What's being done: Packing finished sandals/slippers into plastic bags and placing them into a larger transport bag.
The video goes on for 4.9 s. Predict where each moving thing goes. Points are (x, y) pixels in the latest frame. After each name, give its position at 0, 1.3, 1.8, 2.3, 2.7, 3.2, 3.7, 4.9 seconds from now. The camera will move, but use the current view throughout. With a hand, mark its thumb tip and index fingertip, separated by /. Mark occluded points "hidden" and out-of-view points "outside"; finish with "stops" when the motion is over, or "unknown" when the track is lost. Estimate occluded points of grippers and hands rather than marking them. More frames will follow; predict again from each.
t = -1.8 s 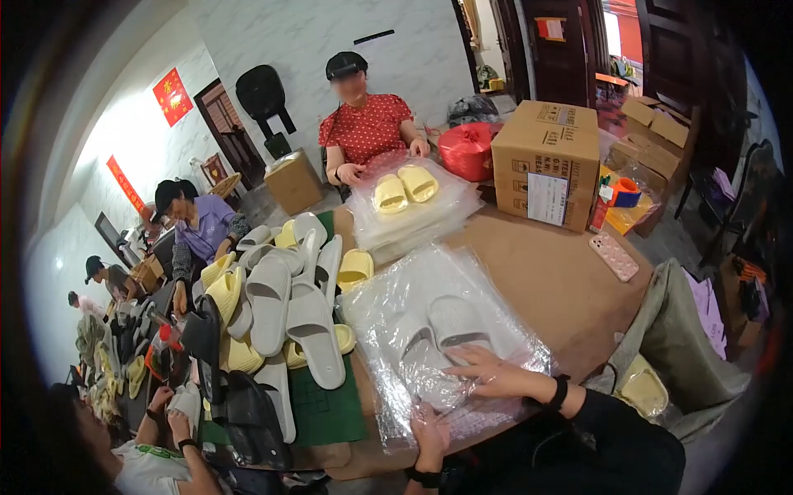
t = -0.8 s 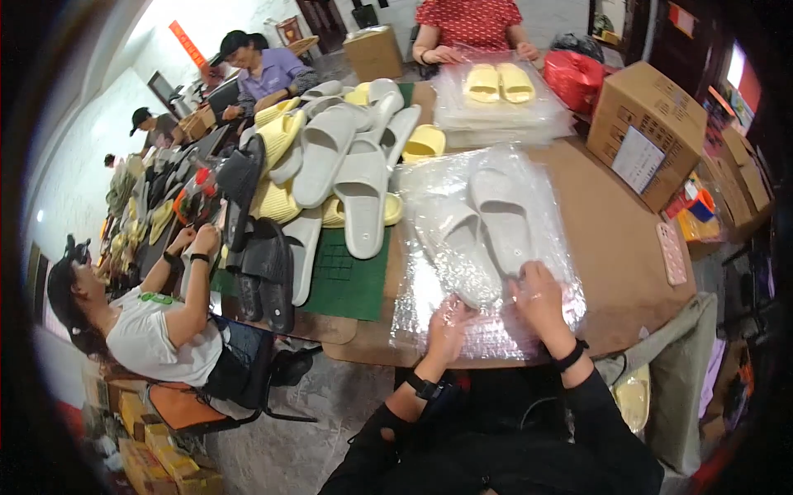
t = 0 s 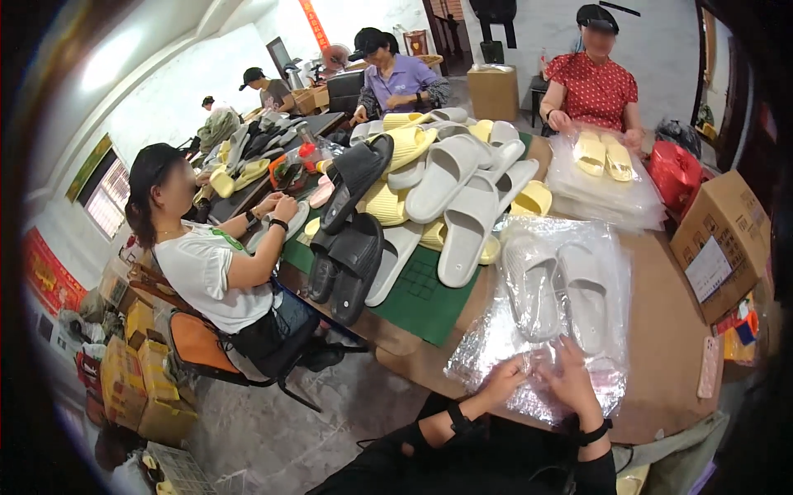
pair of gray slippers: (558, 291) (595, 295) (662, 306) stops
clear plastic bag: (558, 309) (605, 319) (661, 325) stops
pair of black ribbed slippers: (347, 262) (347, 262) (347, 262) (347, 262) (354, 263) (370, 285) (484, 305) (569, 299)
left hand: (531, 368)/(540, 352) (541, 389)/(554, 366) (541, 391)/(551, 364) (370, 277)/(342, 266) (337, 257)/(330, 245) (350, 275)/(356, 271) (471, 278)/(478, 266) (530, 395)/(542, 378)
right hand: (541, 370)/(554, 344) (614, 352)/(633, 330) (655, 364)/(638, 352) (529, 386)/(533, 364) (517, 396)/(525, 369) (513, 396)/(522, 368) (516, 395)/(525, 366) (544, 301)/(559, 282)

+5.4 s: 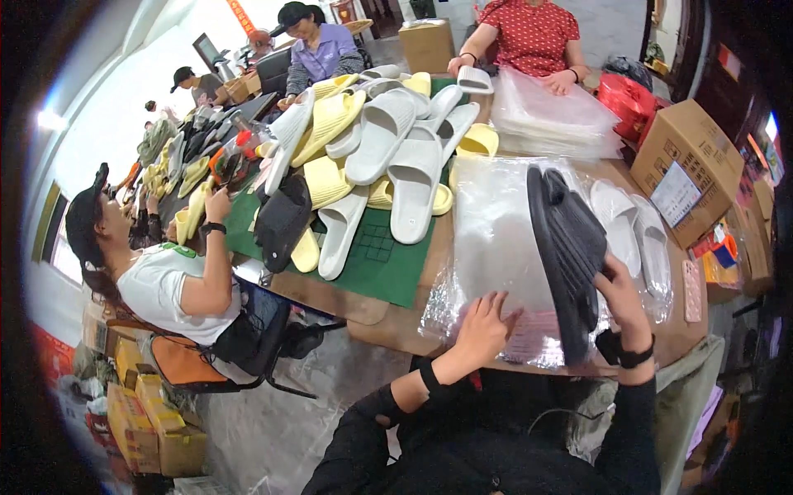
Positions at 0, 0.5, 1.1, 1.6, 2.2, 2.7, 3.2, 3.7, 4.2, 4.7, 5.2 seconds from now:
pair of black ribbed slippers: (567, 257) (532, 381) (555, 324) (557, 285) (552, 253) (538, 252) (531, 258) (516, 249) (516, 239) (516, 239) (532, 269)
clear plastic bag: (508, 260) (516, 248) (517, 238) (519, 246) (530, 254) (528, 254) (524, 259) (518, 255) (523, 253) (529, 260) (539, 273)
left hand: (509, 330)/(518, 308) (499, 305)/(510, 278) (501, 276)/(506, 262) (539, 313)/(553, 299) (519, 302)/(515, 269) (494, 300)/(488, 283) (501, 324)/(487, 282) (499, 306)/(504, 301) (503, 316)/(504, 315) (515, 332)/(515, 328) (541, 354)/(551, 344)
right hand: (583, 279)/(581, 252) (580, 397)/(560, 381) (568, 351)/(576, 334) (558, 321)/(571, 294) (548, 279)/(571, 256) (541, 301)/(555, 264) (551, 302)/(565, 274) (546, 339)/(556, 288) (518, 321)/(520, 314) (524, 339)/(528, 342) (552, 321)/(535, 320)

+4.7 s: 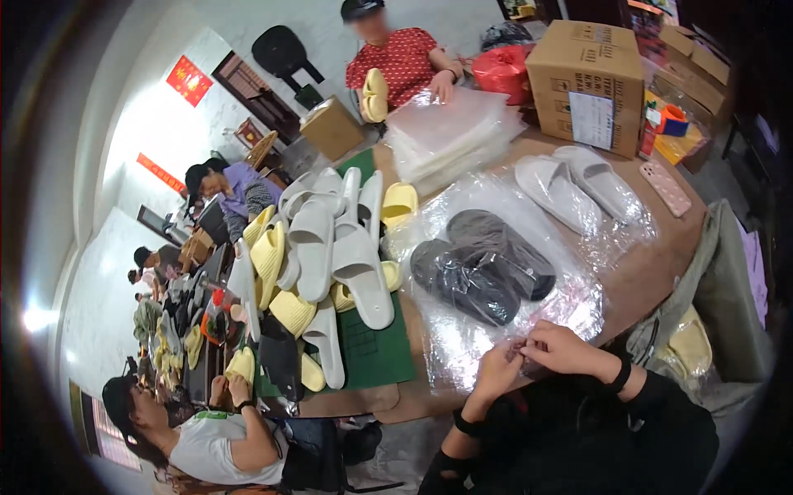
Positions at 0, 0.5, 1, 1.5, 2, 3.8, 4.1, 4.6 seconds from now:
pair of black ribbed slippers: (481, 266) (502, 284) (516, 202) (583, 180) stops
clear plastic bag: (496, 278) (506, 287) (526, 211) (591, 196) stops
pair of gray ribbed slippers: (244, 285) (244, 285) (244, 285) (244, 285) (244, 285) (213, 257) (255, 198) (399, 215)
left hand: (521, 346)/(521, 341) (546, 356)/(550, 342) (524, 351)/(515, 325) (532, 344)/(521, 320) (525, 359)/(522, 333) (225, 263)/(215, 265) (296, 226)/(273, 225) (427, 246)/(402, 232)
right hand: (527, 350)/(534, 349) (539, 322)/(526, 330) (547, 268)/(546, 217) (564, 287)/(556, 261) (509, 363)/(508, 324) (513, 372)/(512, 337) (515, 368)/(511, 332) (503, 365)/(503, 333)

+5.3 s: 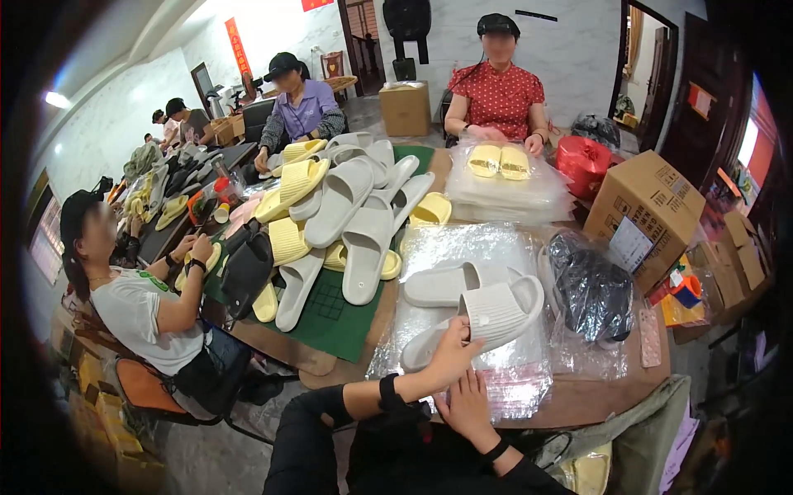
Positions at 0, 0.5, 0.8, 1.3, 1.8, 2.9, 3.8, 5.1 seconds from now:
pair of gray ribbed slippers: (473, 309) (465, 306) (458, 307) (463, 305) (472, 311) (490, 314) (479, 403) (497, 368)
clear plastic bag: (477, 322) (477, 322) (477, 322) (477, 322) (477, 322) (477, 322) (462, 309) (471, 305)
left hand: (484, 340)/(478, 324) (466, 357)/(465, 334) (453, 395)/(456, 375) (459, 389)/(464, 367) (452, 390)/(455, 367) (456, 376)/(463, 355) (450, 358)/(456, 328) (459, 373)/(472, 357)
right hand: (437, 396)/(454, 371) (446, 404)/(455, 377) (485, 377)/(485, 350) (470, 304)/(466, 274) (492, 298)/(494, 294) (479, 330)/(489, 312) (532, 425)/(510, 412) (481, 393)/(498, 382)

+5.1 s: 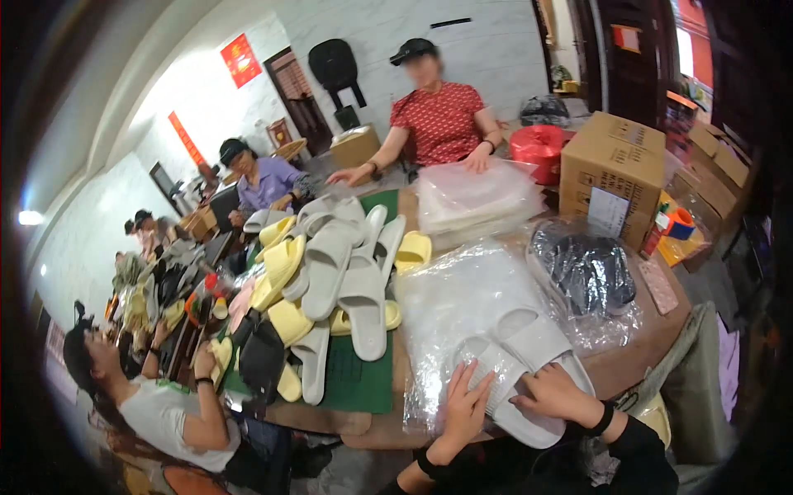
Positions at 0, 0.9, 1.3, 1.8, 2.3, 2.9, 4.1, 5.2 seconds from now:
pair of gray ribbed slippers: (520, 375) (507, 349) (505, 330) (487, 331) (489, 334) (486, 311) (486, 311) (496, 316)
clear plastic bag: (477, 328) (489, 336) (485, 336) (478, 338) (485, 339) (493, 332) (485, 334) (499, 324)
left hand: (487, 391)/(494, 374) (478, 396)/(453, 367) (480, 393)/(465, 370) (481, 389)/(484, 383) (470, 389)/(477, 379) (493, 386)/(502, 386) (508, 368)/(523, 365) (497, 410)/(500, 386)
right hand: (514, 402)/(528, 386) (483, 364)/(499, 349) (481, 339)/(500, 323) (488, 371)/(489, 341) (506, 396)/(520, 348) (504, 385)/(503, 378) (533, 370)/(530, 383) (517, 361)/(525, 338)

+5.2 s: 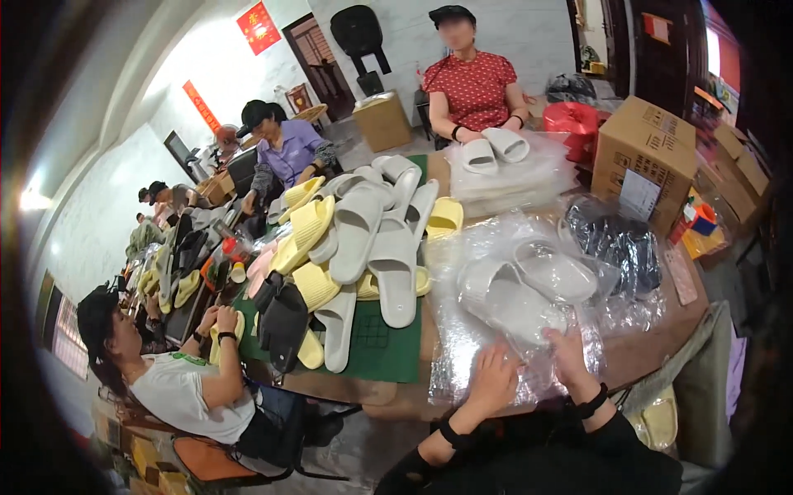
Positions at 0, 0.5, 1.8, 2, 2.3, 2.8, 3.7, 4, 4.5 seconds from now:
pair of gray ribbed slippers: (527, 287) (551, 239) (613, 205) stops
clear plastic bag: (530, 295) (552, 245) (620, 213) stops
pair of black slippers: (281, 322) (281, 322) (281, 322) (281, 322) (281, 322) (286, 328) (474, 328) stops
left hand: (522, 383)/(526, 359) (516, 367)/(513, 345) (516, 362)/(510, 333) (483, 343)/(471, 314) (329, 319)/(302, 318) (285, 321)/(277, 329) (543, 373)/(542, 348) (521, 385)/(516, 363) (526, 393)/(523, 375)
right hand: (546, 334)/(553, 311) (578, 296)/(589, 256) (645, 264)/(639, 256) (549, 331)/(548, 313) (507, 370)/(504, 343) (499, 381)/(496, 350) (507, 376)/(508, 349) (523, 365)/(521, 349) (513, 335)/(517, 302)

